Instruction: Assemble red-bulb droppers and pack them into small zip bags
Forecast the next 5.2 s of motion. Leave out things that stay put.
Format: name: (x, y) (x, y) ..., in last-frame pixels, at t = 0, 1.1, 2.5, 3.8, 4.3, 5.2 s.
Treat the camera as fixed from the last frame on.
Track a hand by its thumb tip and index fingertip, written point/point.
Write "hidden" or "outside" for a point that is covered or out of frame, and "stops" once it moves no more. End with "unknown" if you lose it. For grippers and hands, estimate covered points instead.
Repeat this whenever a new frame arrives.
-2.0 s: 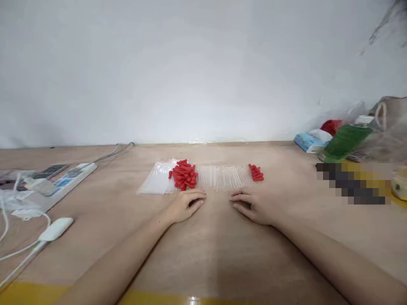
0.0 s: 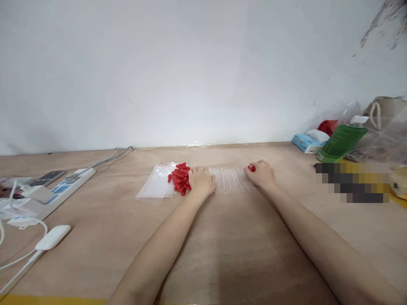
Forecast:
red rubber bulb: (252, 169) (234, 180) (228, 197) (255, 158) (249, 170) (249, 170)
clear dropper tube: hidden (211, 190) (216, 197) (253, 175) (253, 182) (253, 182)
left hand: (214, 174)/(207, 174) (204, 192)/(209, 192) (210, 198)/(217, 196) (214, 201)/(220, 195) (213, 198)/(216, 196) (214, 177)/(211, 179)
right hand: (247, 167)/(248, 168) (233, 182)/(228, 180) (227, 198)/(224, 199) (250, 161)/(250, 157) (253, 163)/(256, 162) (259, 168)/(259, 171)

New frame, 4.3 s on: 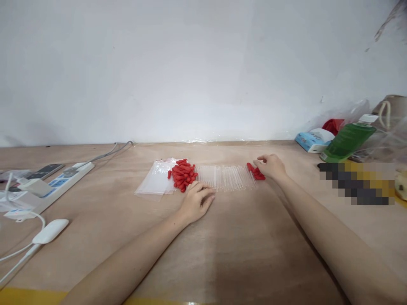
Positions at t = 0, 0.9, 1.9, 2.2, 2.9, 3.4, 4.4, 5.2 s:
red rubber bulb: (257, 171) (259, 170) (269, 152) (236, 188) (234, 195) (234, 201) (257, 158) (254, 166)
clear dropper tube: hidden hidden (219, 168) (211, 191) (219, 196) (221, 200) (256, 175) (256, 178)
left hand: (213, 196)/(216, 193) (214, 175)/(211, 176) (213, 173)/(210, 173) (201, 194)/(204, 193) (205, 198)/(216, 193) (207, 202)/(219, 198) (215, 206)/(222, 191) (218, 182)/(215, 182)
right hand: (255, 161)/(258, 160) (261, 166)/(260, 169) (263, 154)/(266, 151) (235, 191)/(230, 189) (233, 198)/(227, 196) (231, 203)/(228, 203) (252, 159)/(254, 159) (255, 163)/(257, 169)

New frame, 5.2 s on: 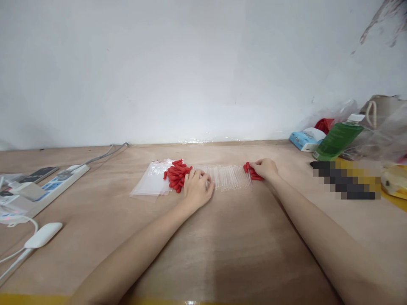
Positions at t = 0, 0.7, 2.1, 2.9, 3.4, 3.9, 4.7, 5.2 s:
red rubber bulb: (254, 169) (256, 158) (223, 198) (225, 200) (223, 195) (252, 153) (245, 166) (245, 170)
clear dropper tube: hidden hidden (211, 197) (213, 199) (213, 197) (251, 172) (250, 178) (253, 179)
left hand: (213, 182)/(210, 182) (218, 172)/(211, 175) (205, 200)/(213, 197) (210, 202)/(214, 201) (212, 203)/(216, 196) (211, 200)/(214, 192) (211, 201)/(214, 197) (211, 202)/(213, 199)
right hand: (250, 163)/(252, 168) (253, 160)/(255, 157) (223, 199)/(218, 198) (223, 202)/(220, 200) (222, 198)/(217, 196) (250, 154)/(249, 153) (251, 170)/(252, 173) (253, 170)/(254, 173)

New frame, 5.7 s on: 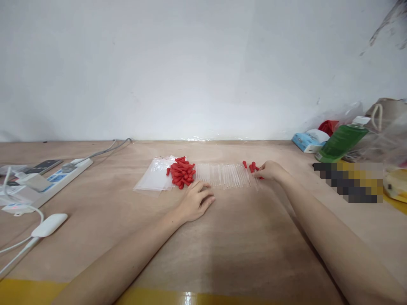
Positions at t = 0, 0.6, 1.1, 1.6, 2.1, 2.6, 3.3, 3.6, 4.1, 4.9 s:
red rubber bulb: hidden hidden (183, 159) (179, 159) (209, 189) (210, 190) (213, 201) (213, 202) (229, 164) (251, 164)
clear dropper tube: hidden hidden (237, 174) (234, 183) (223, 191) (224, 190) (224, 200) (223, 202) (240, 174) (257, 175)
left hand: (213, 198)/(215, 196) (196, 177)/(197, 174) (186, 165)/(186, 167) (180, 161)/(180, 164) (209, 191)/(208, 187) (211, 194)/(209, 190) (216, 202)/(219, 202) (216, 205)/(219, 204) (209, 194)/(212, 182) (206, 192)/(207, 189)
right hand: (254, 176)/(260, 177) (252, 169)/(260, 173) (237, 172)/(244, 175) (233, 186)/(238, 189) (228, 193)/(223, 191) (227, 193)/(223, 192) (228, 199)/(224, 201) (226, 202)/(224, 206) (243, 176)/(239, 177) (260, 169)/(260, 168)

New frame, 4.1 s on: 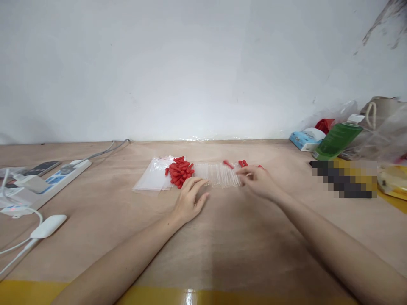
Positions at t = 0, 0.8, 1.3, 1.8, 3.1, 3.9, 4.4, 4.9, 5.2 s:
red rubber bulb: (227, 164) (249, 163) stops
clear dropper tube: (238, 173) (255, 174) stops
red rubber bulb: (256, 167) (256, 168) (256, 166) (257, 161) (231, 181) (228, 191) (226, 192) (226, 185) (256, 147)
clear dropper tube: hidden hidden hidden hidden (214, 185) (214, 190) (215, 192) (215, 188) (253, 165)
left hand: (207, 193)/(210, 181) (205, 191)/(206, 188) (209, 171)/(205, 171) (209, 171)/(205, 169) (206, 188)/(210, 185) (205, 192)/(214, 188) (207, 194)/(217, 191) (211, 195)/(219, 187) (211, 193)/(213, 180)
right hand: (241, 175)/(237, 176) (258, 168)/(258, 167) (259, 165)/(259, 169) (260, 163)/(260, 163) (231, 185)/(227, 180) (226, 192)/(220, 190) (225, 195)/(220, 195) (222, 189)/(218, 185) (251, 151)/(249, 149)

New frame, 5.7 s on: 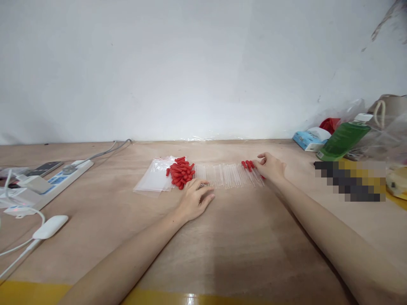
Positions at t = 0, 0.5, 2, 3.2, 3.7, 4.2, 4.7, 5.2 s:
red rubber bulb: hidden hidden hidden (206, 187) (209, 196) (211, 197) (253, 157) (254, 162)
clear dropper tube: hidden hidden (238, 174) (220, 189) (223, 195) (221, 198) (260, 168) (260, 174)
left hand: (213, 195)/(215, 190) (203, 185)/(203, 181) unknown
right hand: (254, 162)/(256, 160) (255, 173)/(253, 179) (237, 172)/(232, 172) (226, 194)/(221, 193) (230, 195)/(223, 197) (226, 198)/(219, 201) (257, 166)/(258, 170) (253, 169)/(258, 173)

